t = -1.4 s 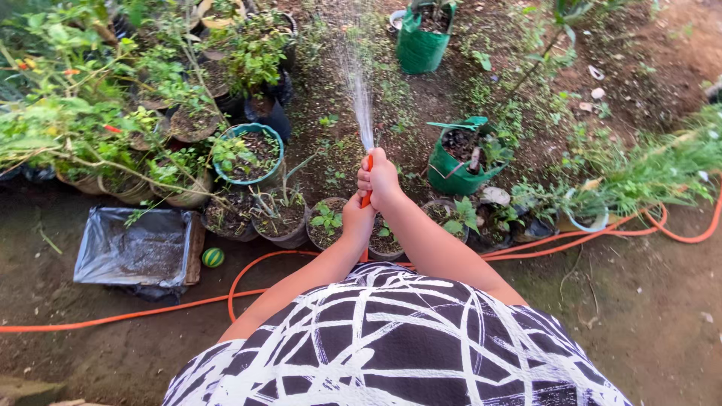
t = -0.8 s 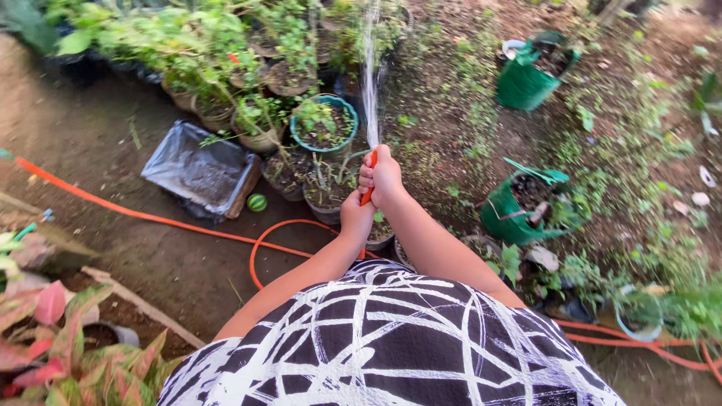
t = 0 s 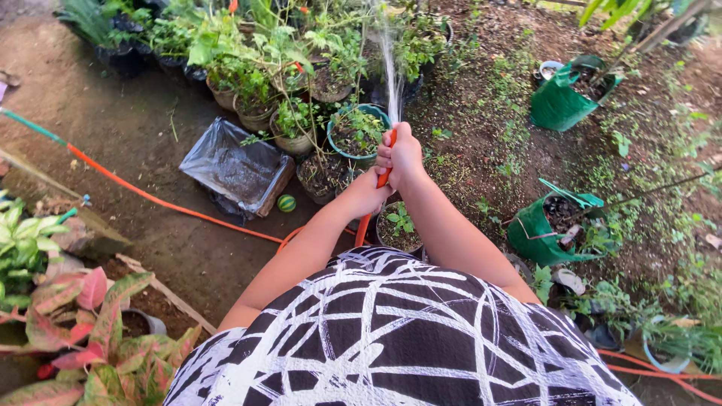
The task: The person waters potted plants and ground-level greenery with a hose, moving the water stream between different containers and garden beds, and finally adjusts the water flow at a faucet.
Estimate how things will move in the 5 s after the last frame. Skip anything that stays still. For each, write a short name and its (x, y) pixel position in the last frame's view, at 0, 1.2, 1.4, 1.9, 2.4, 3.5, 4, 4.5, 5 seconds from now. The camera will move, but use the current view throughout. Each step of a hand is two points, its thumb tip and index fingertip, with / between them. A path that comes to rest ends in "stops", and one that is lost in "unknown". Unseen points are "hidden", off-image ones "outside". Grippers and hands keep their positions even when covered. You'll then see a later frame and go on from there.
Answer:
orange garden hose: (382, 178) (349, 170) (366, 173) (417, 184) (403, 182) (169, 254) (121, 268) (72, 234) (49, 154)
left hand: (394, 189)/(387, 184) (358, 180)/(355, 178) (373, 183)/(373, 181) (422, 197)/(420, 192) (412, 192)/(407, 191) (187, 248)/(182, 250) (143, 262)/(137, 263) (94, 227)/(93, 228) (66, 148)/(62, 152)
right hand: (395, 124)/(389, 141) (358, 122)/(353, 137) (380, 127)/(375, 140) (438, 142)/(431, 154) (414, 137)/(408, 150) (119, 227)/(129, 237) (74, 235)/(83, 248) (5, 209)/(20, 220) outside/(4, 137)

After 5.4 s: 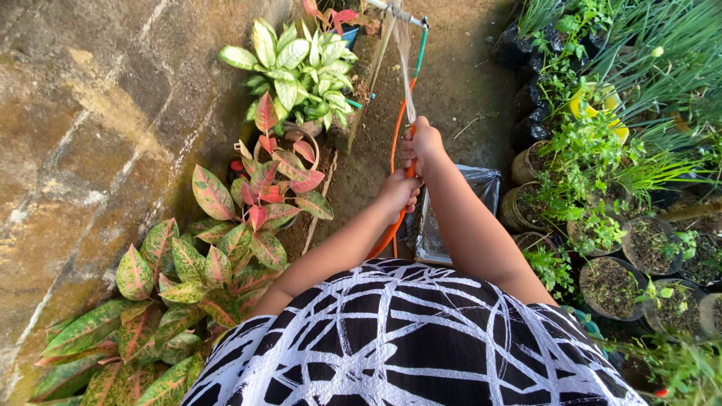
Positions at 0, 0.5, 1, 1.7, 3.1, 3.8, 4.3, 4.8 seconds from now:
orange garden hose: (411, 171) (395, 129) (387, 111) (389, 102) (377, 120) (392, 127) (398, 127) (402, 131)
left hand: (423, 179)/(416, 179) (406, 138)/(402, 136) (396, 117)/(393, 116) (397, 110)/(393, 110) (386, 119)/(382, 120) (402, 132)/(399, 129) (407, 134)/(404, 134) (411, 140)/(408, 139)
right hand: (414, 122)/(410, 136) (398, 87)/(393, 99) (392, 70)/(387, 82) (393, 65)/(389, 74) (367, 89)/(368, 99) (394, 90)/(393, 100) (398, 88)/(396, 101) (402, 91)/(400, 102)

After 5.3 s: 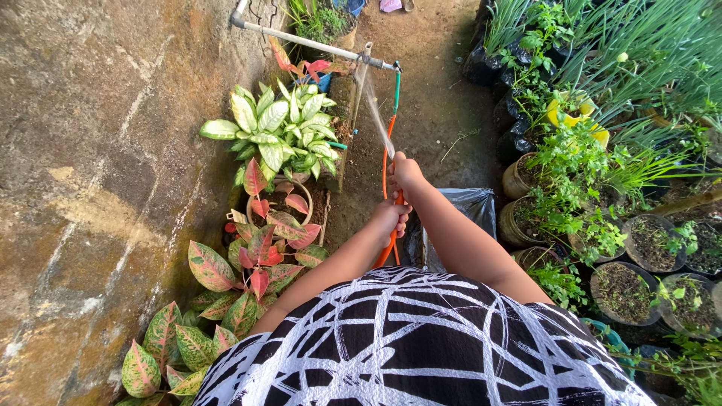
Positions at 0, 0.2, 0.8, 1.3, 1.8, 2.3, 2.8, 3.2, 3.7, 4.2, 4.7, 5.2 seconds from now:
orange garden hose: (399, 198) (403, 200) (417, 207) (427, 209) (400, 208) (384, 193) (374, 170) (373, 181) (385, 240) (368, 304) outside outside
left hand: (410, 207)/(407, 205) (411, 209)/(410, 205) (429, 216)/(425, 212) (439, 219)/(438, 211) (414, 217)/(410, 213) (396, 200)/(394, 195) (383, 175)/(381, 170) (382, 188)/(380, 188) (397, 245)/(394, 249) (378, 310)/(379, 314) outside outside
right hand: (394, 159)/(393, 171) (396, 162)/(395, 172) (412, 164)/(410, 179) (424, 166)/(422, 184) (392, 165)/(390, 181) (381, 152)/(378, 167) (369, 127)/(367, 144) (367, 144)/(365, 158) (367, 208)/(371, 220) (347, 270)/(351, 283) (311, 382)/(315, 399) outside

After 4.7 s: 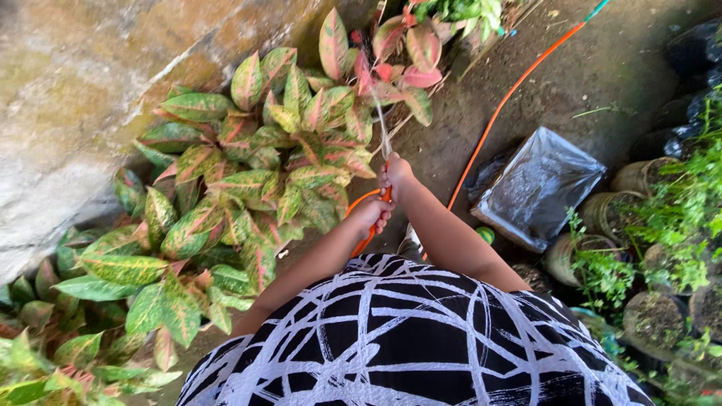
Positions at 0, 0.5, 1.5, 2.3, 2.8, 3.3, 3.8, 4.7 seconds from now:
orange garden hose: (387, 195) (391, 221) (405, 208) (375, 207) (365, 207) (395, 201) (401, 192) (385, 197)
left hand: (392, 205)/(389, 205) (393, 234)/(390, 231) (410, 219)/(408, 217) (380, 217)/(374, 214) (371, 216)/(367, 216) (399, 213)/(394, 208) (403, 204)/(403, 195) (392, 207)/(387, 211)
right hand: (389, 157)/(385, 169) (411, 181)/(401, 193) (423, 165)/(416, 176) (378, 166)/(374, 179) (364, 167)/(362, 180) (407, 163)/(401, 173) (415, 153)/(408, 163) (382, 160)/(381, 172)

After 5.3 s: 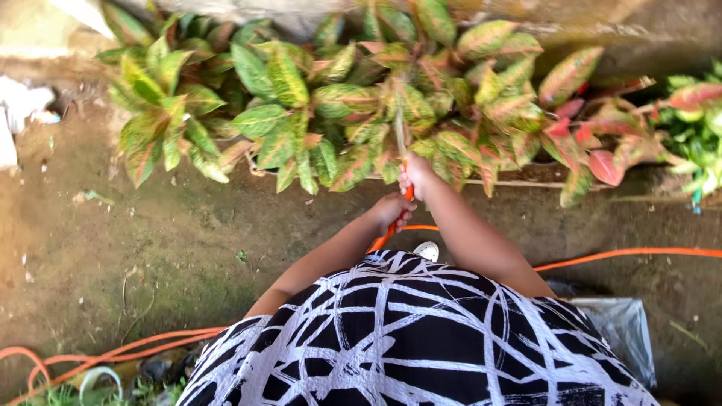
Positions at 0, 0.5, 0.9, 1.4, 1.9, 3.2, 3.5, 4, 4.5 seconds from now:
orange garden hose: (408, 193) (285, 202) (270, 208) (276, 210) (256, 203) (205, 235) (211, 226) (212, 209) (239, 205)
left hand: (415, 205)/(409, 205) (294, 207)/(293, 206) (278, 214)/(277, 217) (284, 216)/(283, 216) (263, 210)/(261, 207) (214, 247)/(212, 242) (223, 239)/(216, 242) (227, 216)/(223, 225) (251, 211)/(247, 220)
right hand: (404, 153)/(404, 169) (265, 167)/(270, 181) (249, 172)/(256, 191) (256, 180)/(261, 193) (235, 170)/(240, 184) (184, 193)/(186, 206) (194, 185)/(196, 199) (190, 171)/(193, 183) (214, 168)/(220, 176)

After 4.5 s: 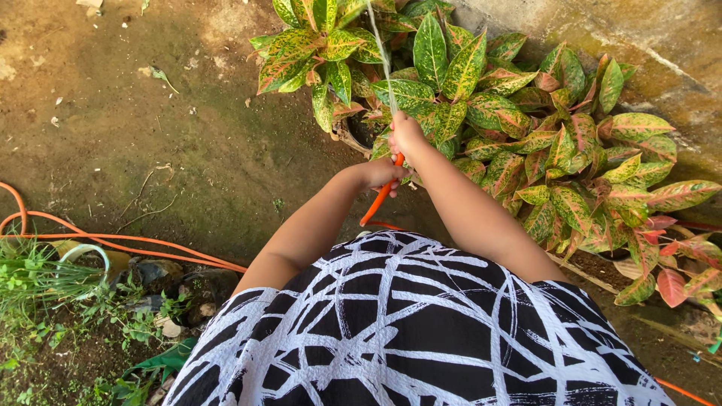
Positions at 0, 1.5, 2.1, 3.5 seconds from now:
orange garden hose: (398, 161) (418, 164) (445, 179) (528, 241)
left hand: (411, 173)/(399, 179) (432, 176)/(422, 181) (454, 192)/(446, 196) (533, 254)/(531, 251)
right hand: (397, 116)/(393, 126) (402, 125)/(401, 142) (423, 149)/(429, 167) (570, 225)/(552, 227)

